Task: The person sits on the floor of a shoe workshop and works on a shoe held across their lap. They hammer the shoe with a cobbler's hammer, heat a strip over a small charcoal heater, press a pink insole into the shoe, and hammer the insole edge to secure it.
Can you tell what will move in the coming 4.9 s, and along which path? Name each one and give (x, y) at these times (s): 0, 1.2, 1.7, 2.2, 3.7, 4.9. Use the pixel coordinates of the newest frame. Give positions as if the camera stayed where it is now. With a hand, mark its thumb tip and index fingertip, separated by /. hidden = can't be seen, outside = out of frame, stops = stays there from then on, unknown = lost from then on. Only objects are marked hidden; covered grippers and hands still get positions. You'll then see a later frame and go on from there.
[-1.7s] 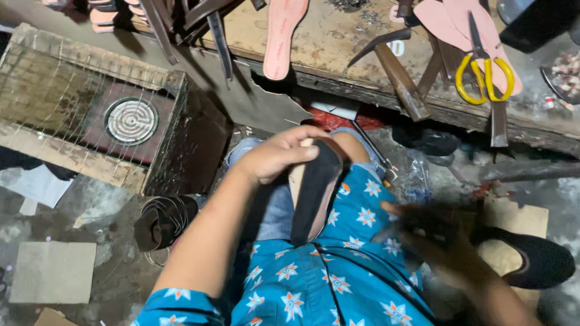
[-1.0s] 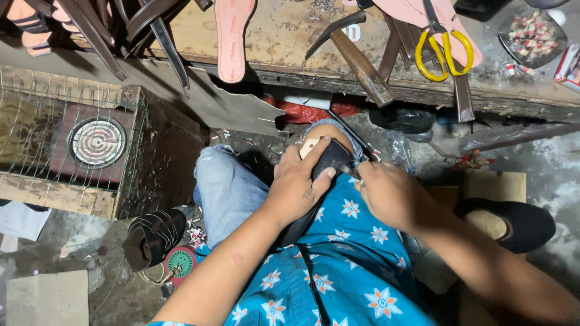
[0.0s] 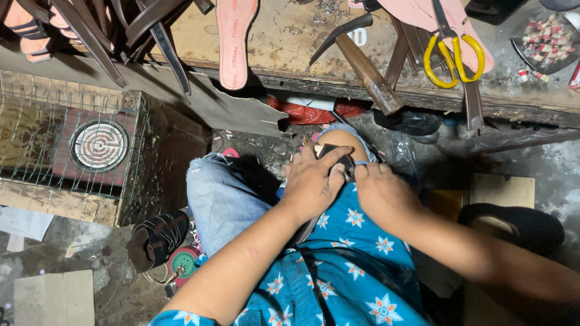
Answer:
black shoe on a last: (322, 181) (325, 204) (300, 261) (306, 295) (311, 279) (290, 192)
metal pincers: (357, 166) (363, 188) (341, 223) (341, 235) (425, 276) (425, 276)
wooden-handled cobbler's hammer: (362, 63) (362, 63) (362, 63) (362, 63) (362, 63) (409, 197)
left hand: (341, 171)/(350, 149) (348, 189)/(359, 165) (308, 270)/(311, 236) (310, 304)/(312, 265) (338, 306)/(317, 236) (350, 201)/(333, 140)
right hand: (364, 183)/(364, 178) (368, 210)/(378, 195) (340, 277)/(345, 255) (340, 307)/(342, 281) (409, 223)/(408, 182) (416, 209)/(430, 196)

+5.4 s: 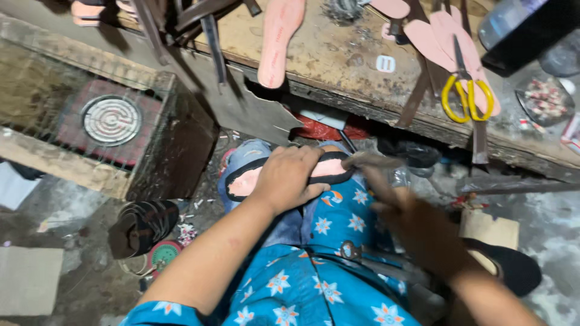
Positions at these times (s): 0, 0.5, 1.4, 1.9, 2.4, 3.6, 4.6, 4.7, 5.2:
black shoe on a last: (290, 175) (285, 183) (278, 190) (288, 184) (296, 182) (270, 230) (259, 251) (259, 250) (253, 258)
wooden-handled cobbler's hammer: (379, 179) (422, 191) (343, 200) (365, 190) (439, 196) (394, 239) (294, 211) (299, 202) (299, 241)
left hand: (327, 189)/(321, 154) (319, 202)/(315, 167) (313, 206)/(306, 159) (333, 198)/(322, 165) (342, 195)/(329, 152) (293, 247)/(263, 201) (217, 173)/(243, 184) (215, 178)/(242, 184) (219, 187)/(219, 201)
right hand: (384, 209)/(398, 204) (399, 215)/(403, 215) (349, 226)/(365, 221) (377, 226)/(391, 224) (415, 222)/(422, 222) (385, 251)/(389, 210) (317, 230)/(307, 181) (326, 224)/(321, 179) (326, 252)/(331, 233)

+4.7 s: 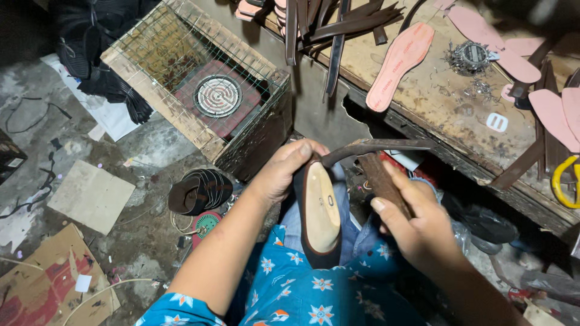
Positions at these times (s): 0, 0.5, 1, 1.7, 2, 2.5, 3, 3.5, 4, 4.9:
black shoe on a last: (320, 212) (310, 219) (309, 220) (408, 198) (414, 190) (413, 191) (418, 191) (409, 182) (410, 182) (413, 195)
wooden-handled cobbler's hammer: (379, 175) (366, 206) (433, 196) (494, 237) (468, 210) (492, 218) (497, 225) (482, 222) (495, 225) (478, 223)
left hand: (311, 144)/(325, 157) (305, 154)/(300, 166) (299, 171)/(291, 170) (400, 207)/(381, 188) (410, 199)/(388, 184) (412, 202)/(389, 185) (414, 199)/(392, 185) (417, 179)/(388, 168) (413, 185)/(388, 171) (400, 215)/(414, 171)
right hand: (382, 212)/(389, 177) (372, 239)/(378, 228) (414, 226)/(412, 206) (490, 264)/(504, 238) (469, 232)/(477, 206) (498, 248)/(506, 217) (499, 248)/(510, 224) (481, 248)/(491, 225) (490, 245)/(504, 226) (478, 245)/(485, 221)

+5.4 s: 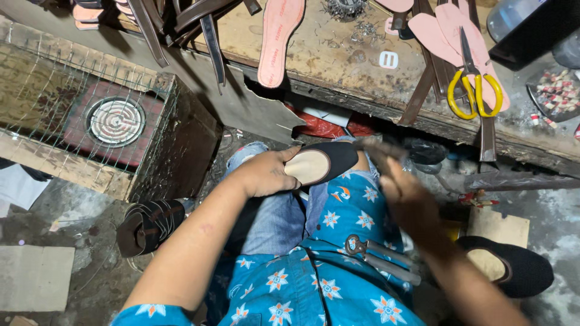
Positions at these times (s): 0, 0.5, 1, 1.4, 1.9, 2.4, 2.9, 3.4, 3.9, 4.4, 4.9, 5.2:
black shoe on a last: (304, 168) (304, 166) (306, 170) (303, 179) (303, 180) (311, 181) (314, 180) (272, 209) (303, 182) (317, 158) stops
wooden-handled cobbler's hammer: (382, 161) (398, 154) (363, 157) (379, 146) (383, 173) (411, 179) (408, 174) (381, 158) (388, 163) (385, 187) (415, 169) (413, 170)
left hand: (293, 186)/(295, 146) (294, 184)/(297, 143) (298, 191)/(301, 145) (305, 212)/(293, 159) (302, 214)/(293, 163) (311, 216)/(301, 165) (340, 192)/(334, 156) (283, 225)/(273, 165) (314, 186)/(324, 162) (323, 180)/(332, 141) stops
right hand: (385, 181)/(389, 161) (400, 175)/(403, 153) (369, 181)/(371, 158) (387, 173)/(391, 143) (385, 194)/(392, 167) (411, 196)/(405, 179) (410, 201)/(411, 166) (344, 215)/(357, 166) (371, 183)/(387, 173) (379, 206)/(386, 187) (408, 190)/(417, 164) (401, 189)/(411, 165)

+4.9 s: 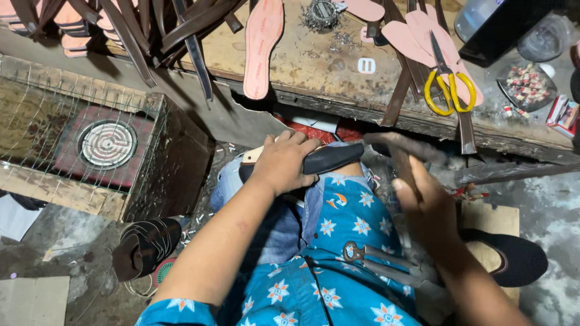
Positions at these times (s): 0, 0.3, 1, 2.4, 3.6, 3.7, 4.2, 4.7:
black shoe on a last: (304, 163) (306, 160) (305, 157) (299, 152) (306, 151) (306, 150) (309, 158) (313, 188)
wooden-handled cobbler's hammer: (403, 163) (401, 164) (407, 154) (353, 174) (401, 152) (415, 149) (413, 158) (441, 145)
left hand: (313, 182)/(318, 144) (313, 179)/(318, 143) (313, 177)/(318, 140) (310, 172)/(313, 136) (316, 172)/(320, 136) (315, 171)/(320, 134) (318, 174)/(323, 135) (330, 218)/(328, 176)
right hand: (398, 184)/(404, 158) (391, 184)/(399, 160) (402, 177)/(409, 148) (355, 190)/(353, 168) (405, 170)/(411, 143) (405, 170)/(405, 147) (405, 182)/(414, 154) (434, 164)/(443, 132)

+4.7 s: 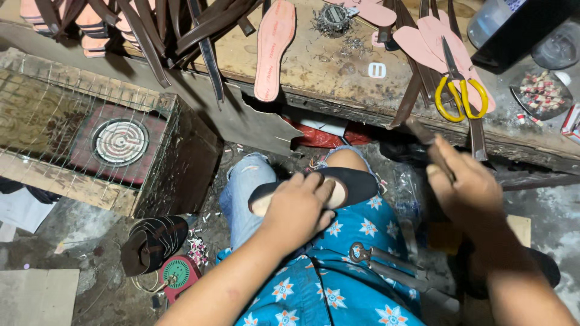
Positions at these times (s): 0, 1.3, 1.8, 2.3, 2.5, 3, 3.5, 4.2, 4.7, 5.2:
black shoe on a last: (313, 191) (244, 195) (247, 190) (241, 194) stops
wooden-handled cobbler's hammer: (437, 154) (397, 80) stops
brown leather strip: hidden (530, 77) (556, 66) (397, 101) (379, 111) (310, 129) (302, 136) (244, 143) (237, 147) (204, 125)
brown leather strip: hidden hidden hidden hidden hidden hidden (388, 89) (479, 1) (347, 20) (347, 20)
left hand: (329, 221)/(328, 180) (255, 190)/(219, 167) (255, 187)/(229, 159) (343, 162)/(354, 118) (358, 145)/(365, 116) (278, 136)/(284, 127) (284, 155)/(294, 141) (228, 142)/(241, 137) (238, 140)/(245, 139) (193, 122)/(216, 121)
right hand: (431, 172)/(440, 141) (552, 89)/(564, 84) (576, 68)/outside (350, 149)/(342, 130) (342, 173)/(339, 135) (402, 108)/(401, 95) (350, 130)/(343, 105) (523, 34)/(516, 35) (327, 127)/(331, 94) (308, 157)/(300, 127)

